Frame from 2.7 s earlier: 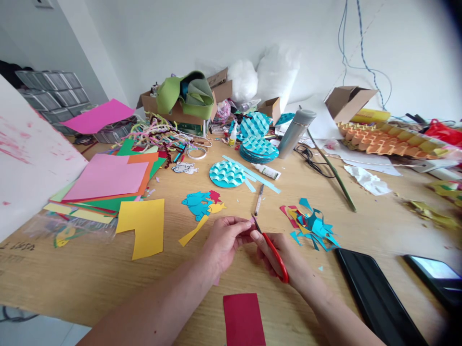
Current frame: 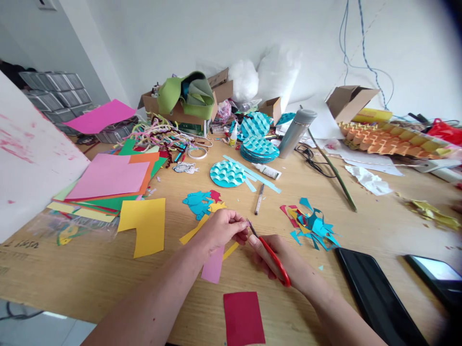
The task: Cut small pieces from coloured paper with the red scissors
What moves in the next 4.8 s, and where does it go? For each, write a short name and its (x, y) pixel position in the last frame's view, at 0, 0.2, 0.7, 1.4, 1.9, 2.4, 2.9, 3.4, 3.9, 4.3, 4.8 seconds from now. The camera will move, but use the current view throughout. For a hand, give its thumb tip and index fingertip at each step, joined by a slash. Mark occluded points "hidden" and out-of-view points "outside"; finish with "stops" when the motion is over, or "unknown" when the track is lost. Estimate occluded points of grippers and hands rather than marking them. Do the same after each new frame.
red-handled scissors: (269, 251) (269, 251) (269, 251) (276, 237) (276, 238) (275, 237) (271, 248) (269, 250) stops
small pink paper piece: (247, 226) (247, 226) (246, 226) (255, 233) (255, 233) (254, 233) (248, 224) stops
left hand: (254, 224)/(248, 228) (252, 224)/(248, 227) (254, 224)/(248, 227) (262, 232)/(255, 235) (263, 233)/(254, 236) (262, 233)/(254, 238) (253, 217)/(246, 222) stops
right hand: (245, 240)/(259, 264) (245, 240)/(260, 264) (246, 239)/(261, 265) (253, 233)/(257, 239) (254, 233)/(259, 242) (254, 237)/(262, 246) (249, 234)/(257, 258) (246, 238)/(256, 260) (244, 237)/(257, 261) stops

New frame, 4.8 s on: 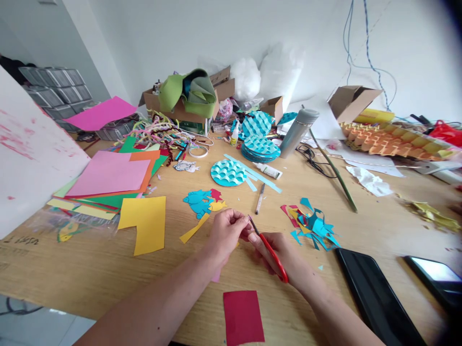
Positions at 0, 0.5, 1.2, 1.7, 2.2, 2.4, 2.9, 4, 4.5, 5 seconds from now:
red-handled scissors: (268, 247) (267, 247) (268, 248) (279, 240) (452, 239) (438, 236) (299, 226) (283, 228) (283, 228) (287, 229)
small pink paper piece: (249, 222) (248, 222) (247, 222) (238, 210) hidden hidden hidden hidden hidden hidden
left hand: (251, 218)/(249, 222) (250, 219)/(249, 222) (251, 217)/(247, 221) (244, 207)/(240, 211) (301, 221)/(307, 226) (303, 218)/(309, 223) (241, 211)/(245, 209) (225, 238)/(221, 236) (223, 231)/(225, 234) (217, 224)/(218, 227)
right hand: (245, 235)/(261, 260) (245, 235)/(262, 259) (245, 234)/(262, 260) (268, 229)/(282, 246) outside/(397, 222) (461, 217)/(392, 222) (284, 210)/(285, 223) (271, 214)/(273, 220) (273, 214)/(274, 222) (275, 214)/(278, 223)

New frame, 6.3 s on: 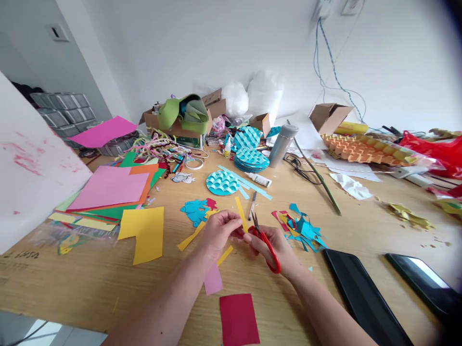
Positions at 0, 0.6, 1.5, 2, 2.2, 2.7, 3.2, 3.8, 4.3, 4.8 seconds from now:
red-handled scissors: (263, 241) (256, 249) stops
right hand: (245, 237)/(254, 250) (240, 237)/(240, 258) (237, 237)/(244, 258) stops

